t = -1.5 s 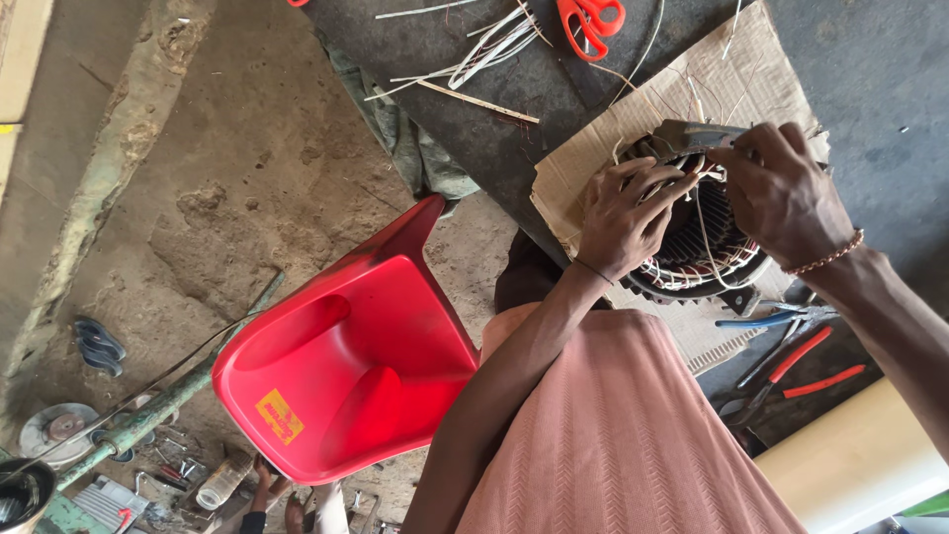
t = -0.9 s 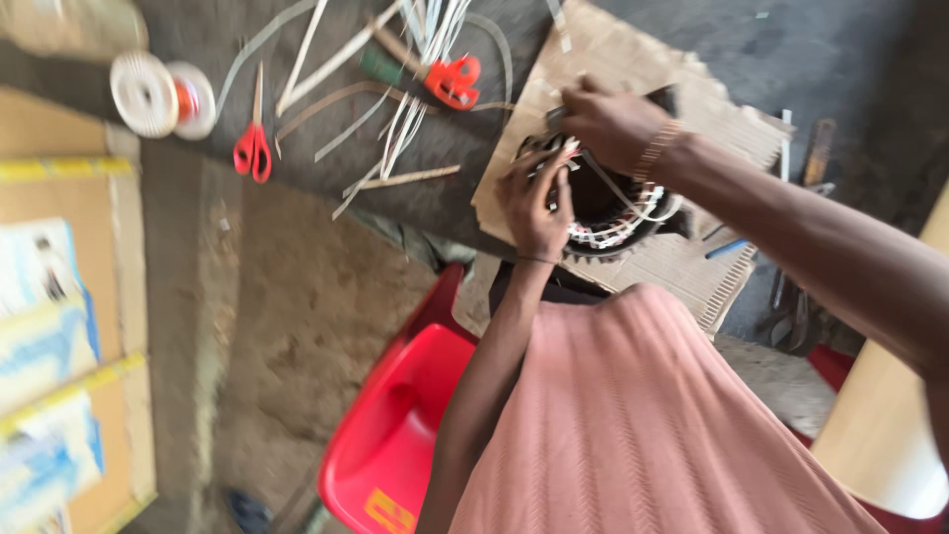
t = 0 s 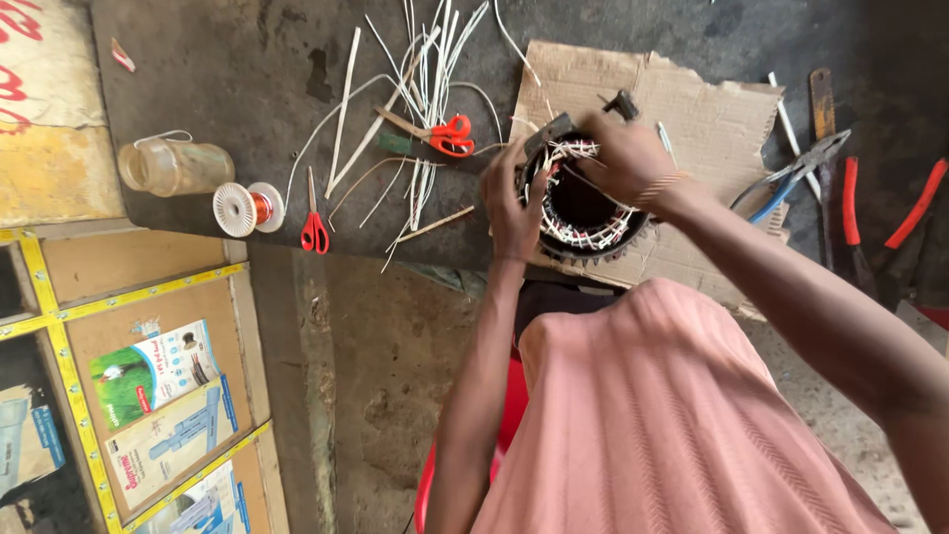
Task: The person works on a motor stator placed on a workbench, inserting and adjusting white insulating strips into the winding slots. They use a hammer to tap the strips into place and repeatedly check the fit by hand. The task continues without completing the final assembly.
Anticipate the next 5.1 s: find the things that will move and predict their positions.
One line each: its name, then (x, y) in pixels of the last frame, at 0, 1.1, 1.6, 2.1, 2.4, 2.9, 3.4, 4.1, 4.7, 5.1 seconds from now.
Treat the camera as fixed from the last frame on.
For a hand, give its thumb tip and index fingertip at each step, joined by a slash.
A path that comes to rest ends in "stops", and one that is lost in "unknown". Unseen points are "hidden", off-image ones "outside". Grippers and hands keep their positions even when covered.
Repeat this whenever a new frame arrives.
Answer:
white lacing cord: (571, 166) (575, 151) (624, 194) (651, 209) (652, 234) (660, 218) (587, 220) (576, 205) (567, 177) (580, 181)
thin copper wire needle: hidden hidden (743, 256) (804, 272) (763, 319) (796, 292) (633, 294) hidden hidden hidden
left hand: (546, 171)/(522, 141) (547, 135)/(558, 137) (554, 168)/(550, 151) (557, 159)/(561, 149) (563, 163)/(554, 158) (562, 156)/(554, 157) (588, 319)/(604, 288) (552, 255)/(544, 250) (511, 231)/(506, 213) (516, 247)/(511, 231)
right hand: (586, 163)/(584, 131) (592, 179)/(597, 188) (772, 286)/(783, 279) (891, 363)/(856, 369) (894, 325)/(872, 371) (930, 267)/(924, 329) (636, 322)/(637, 289) (613, 257)/(605, 238) (612, 166)/(580, 160) (620, 168)/(584, 162)

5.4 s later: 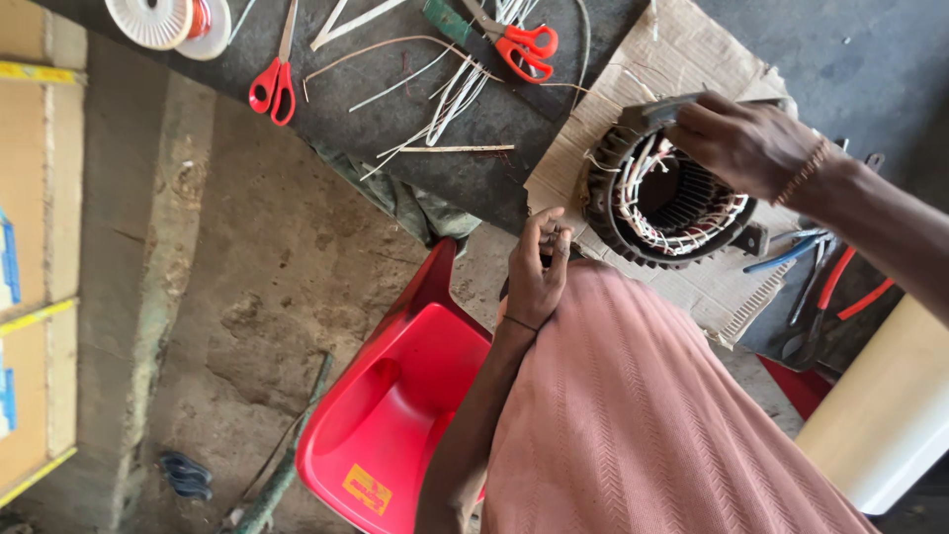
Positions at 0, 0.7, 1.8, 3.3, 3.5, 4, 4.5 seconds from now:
white lacing cord: (647, 166) (629, 146) (603, 149) (641, 138) (670, 135) (694, 156) (702, 139)
left hand: (566, 232)/(560, 211) (584, 275)/(576, 249) (594, 300)/(590, 275) (655, 157)/(659, 149) (702, 150)/(696, 145) (716, 184)/(736, 170) (715, 152)/(736, 146)
right hand: (694, 145)/(675, 127) (653, 120)/(646, 107) (608, 107)/(604, 98) (633, 158)/(638, 158) (633, 161)/(631, 165) (652, 161)/(647, 161) (659, 167)/(650, 170)

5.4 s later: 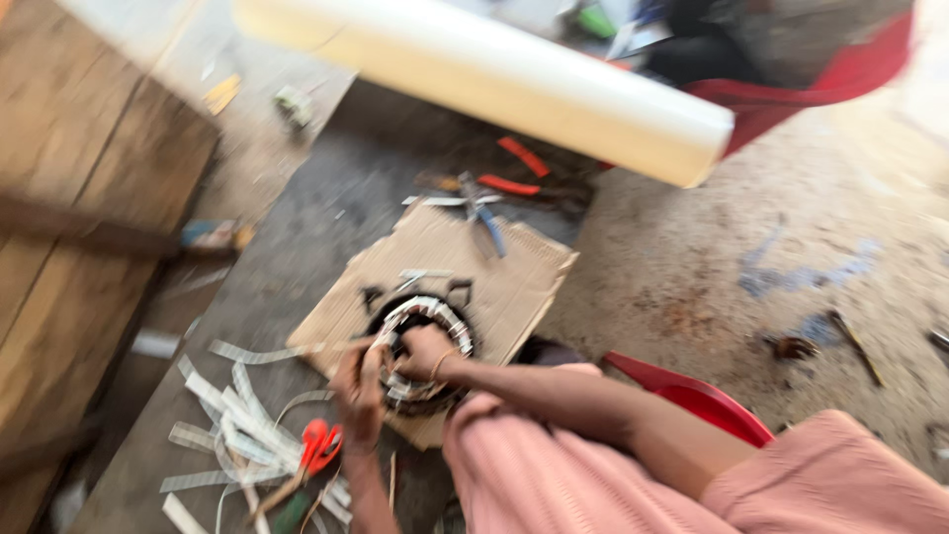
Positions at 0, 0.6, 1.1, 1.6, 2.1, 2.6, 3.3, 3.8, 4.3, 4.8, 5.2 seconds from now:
white lacing cord: (376, 346) (374, 368) (361, 374) (415, 348) (405, 352) (393, 367) (370, 395) (379, 369) (383, 368) (382, 377) (378, 399)
thin copper wire needle: hidden hidden hidden (484, 317) (457, 327) (434, 348) hidden hidden hidden hidden hidden
left hand: (374, 350)/(383, 346) (374, 378)/(364, 376) (364, 378)/(359, 376) (373, 383)/(368, 381) (384, 386)/(359, 385) (392, 400)/(368, 402) (404, 443)/(389, 438) (393, 413)/(385, 411) (365, 451)/(362, 439) (363, 452)/(360, 438) (372, 410)/(348, 406)
right hand: (390, 356)/(406, 345) (490, 288)/(495, 287) (408, 332)/(401, 336) (511, 285)/(512, 302) (465, 270)/(469, 300) (447, 325)/(446, 340) (413, 406)/(395, 402) (393, 358)/(379, 358) (393, 356)/(382, 357) (387, 364)/(379, 365) (380, 374)/(375, 380)

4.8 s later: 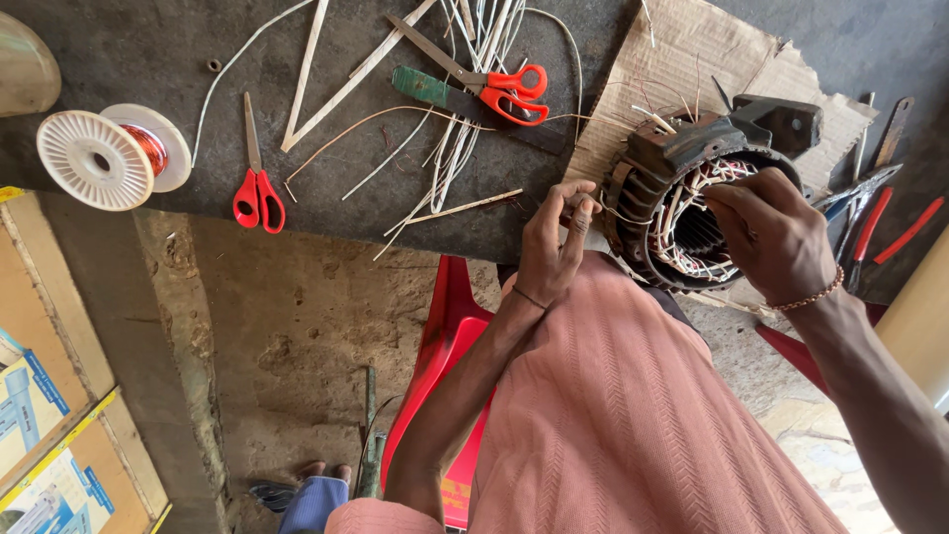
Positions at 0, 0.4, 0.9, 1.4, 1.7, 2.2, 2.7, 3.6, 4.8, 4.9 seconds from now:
white lacing cord: (688, 199) (670, 211) (706, 196) (658, 189) (674, 186) (648, 180) (650, 185) (673, 186) (690, 220) (687, 218)
left hand: (586, 202)/(590, 184) (661, 212)/(665, 181) (684, 194)/(685, 183) (680, 201)/(680, 195) (679, 206)/(675, 195) (663, 201)/(658, 190) (661, 201)/(667, 190) (677, 194)/(673, 189) (542, 208)/(544, 189) (545, 206)/(547, 187)
right hand: (712, 205)/(710, 193) (700, 200)/(682, 189) (799, 189)/(808, 171) (646, 191)/(644, 177) (655, 192)/(643, 176) (665, 182)/(654, 164) (668, 184)/(658, 165) (684, 196)/(684, 179) (726, 199)/(695, 179) (727, 198)/(695, 178)

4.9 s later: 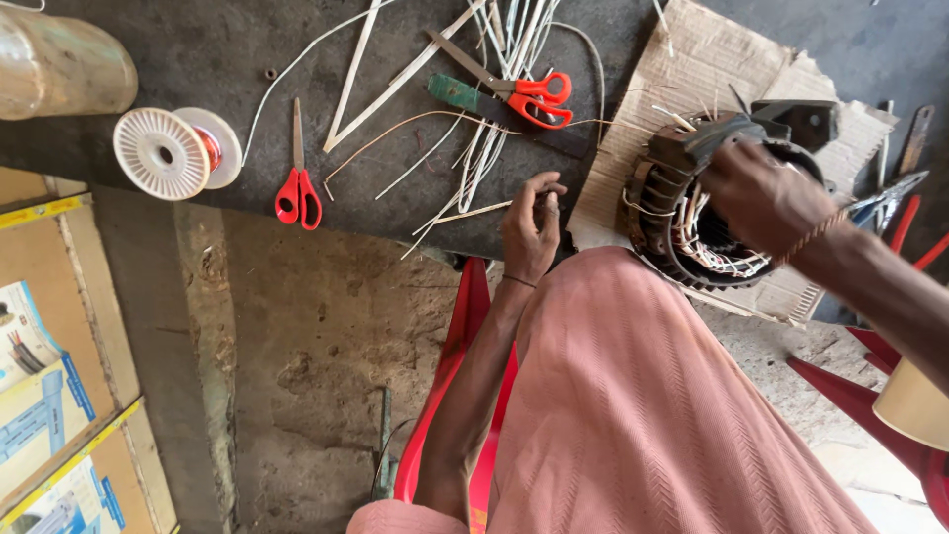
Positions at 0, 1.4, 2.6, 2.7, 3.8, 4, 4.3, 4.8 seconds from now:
white lacing cord: (691, 208) hidden hidden hidden (686, 210) (714, 223) (704, 226) (692, 217)
thin copper wire needle: hidden hidden hidden hidden hidden hidden (694, 214) (667, 234)
left hand: (552, 194)/(554, 176) (564, 207)/(565, 191) (564, 213)/(569, 204) (562, 214)/(567, 204) (598, 202)/(601, 183) (675, 210)/(681, 175) (689, 225)/(695, 203) (647, 232)/(651, 224)
right hand: (730, 187)/(698, 168) (680, 217)/(677, 203) (713, 214)/(668, 183) (714, 214)/(673, 181) (731, 226)/(711, 201) (745, 225)/(750, 189) (721, 248)/(720, 212) (679, 265)/(677, 228)

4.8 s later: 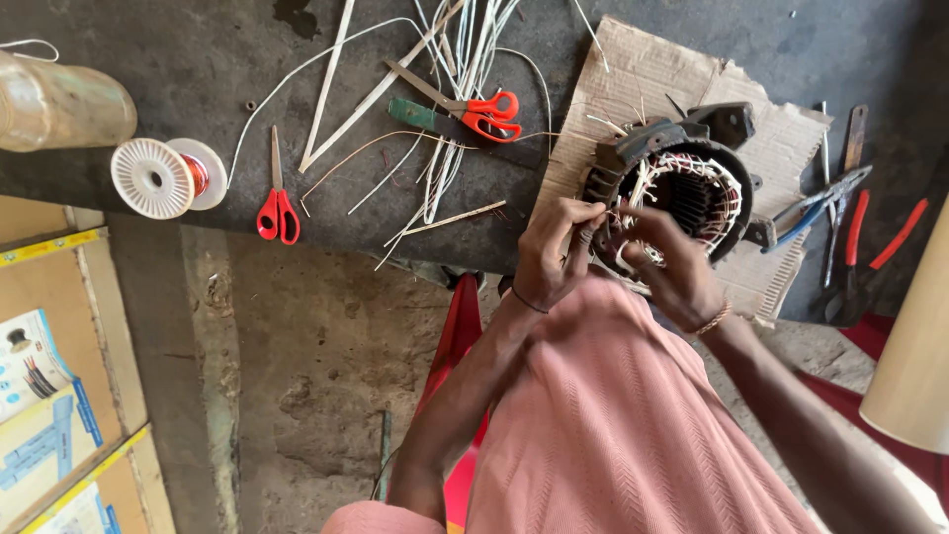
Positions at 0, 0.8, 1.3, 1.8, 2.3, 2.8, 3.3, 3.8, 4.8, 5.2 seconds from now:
white lacing cord: (635, 200) (659, 195) (646, 198) (650, 206) (647, 210) (642, 215) (654, 175) (622, 182) (675, 196) (681, 206)
thin copper wire needle: (611, 217) hidden hidden hidden hidden hidden hidden hidden (744, 202) (712, 227)
left hand: (594, 217)/(595, 207) (622, 207)/(607, 212) (555, 190)/(551, 173) (540, 198)/(536, 181) (536, 202)/(530, 184) (548, 203)/(545, 187) (623, 192)/(624, 161) (637, 211)/(632, 198) (628, 213)/(620, 187) (624, 210)/(623, 171)
right hand: (630, 247)/(625, 214) (675, 220)/(658, 205) (698, 210)/(668, 186) (704, 187)/(652, 178) (693, 197)/(633, 181) (660, 186)/(626, 173) (702, 152)/(715, 124) (613, 188)/(615, 190) (808, 229)/(786, 226) (797, 188)/(786, 206)

